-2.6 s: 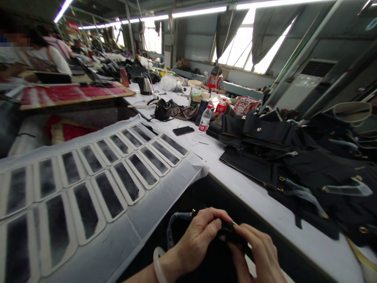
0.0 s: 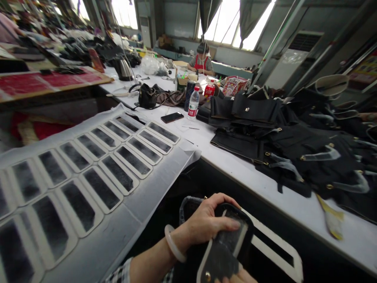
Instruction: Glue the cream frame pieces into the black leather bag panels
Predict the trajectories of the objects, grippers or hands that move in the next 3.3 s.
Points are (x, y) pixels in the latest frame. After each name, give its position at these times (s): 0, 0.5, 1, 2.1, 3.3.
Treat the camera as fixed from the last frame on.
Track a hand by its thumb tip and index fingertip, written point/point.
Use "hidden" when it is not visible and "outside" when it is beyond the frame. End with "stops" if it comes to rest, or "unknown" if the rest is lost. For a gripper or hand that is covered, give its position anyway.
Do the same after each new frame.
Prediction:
black leather bag with fitted base: (223, 250) (227, 255) (227, 246) (224, 233) (227, 233)
left hand: (241, 228)/(238, 210) (246, 226)/(243, 210) (229, 207)/(247, 208) (240, 237)/(238, 203) (231, 215)/(233, 202)

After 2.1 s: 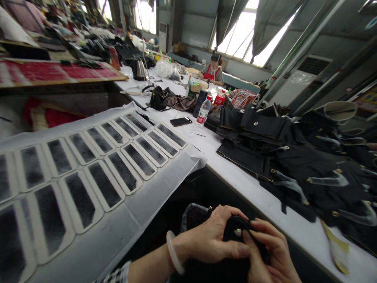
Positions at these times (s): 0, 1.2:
left hand: (250, 258)/(247, 221) (241, 233)/(241, 219)

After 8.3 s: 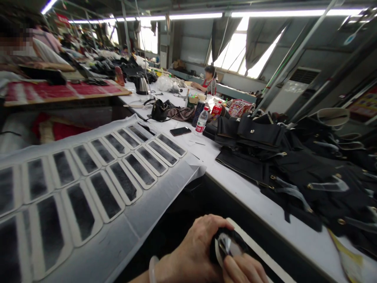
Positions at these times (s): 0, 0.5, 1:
left hand: (233, 281)/(231, 231) (238, 282)/(233, 224) outside/(233, 229)

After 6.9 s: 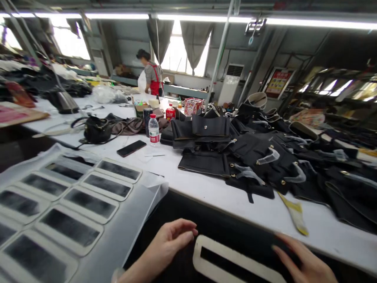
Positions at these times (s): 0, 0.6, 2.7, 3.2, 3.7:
black leather bag panel: (204, 164) (203, 161) hidden hidden outside
left hand: (195, 234)/(198, 230) (191, 173)/(185, 161) unknown
right hand: (262, 228)/(260, 217) (226, 174)/(216, 166) unknown

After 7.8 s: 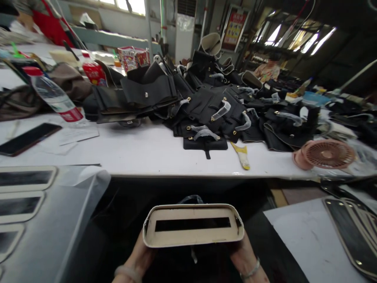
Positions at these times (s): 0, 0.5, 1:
cream slotted frame piece: (193, 225) (201, 226) (193, 225)

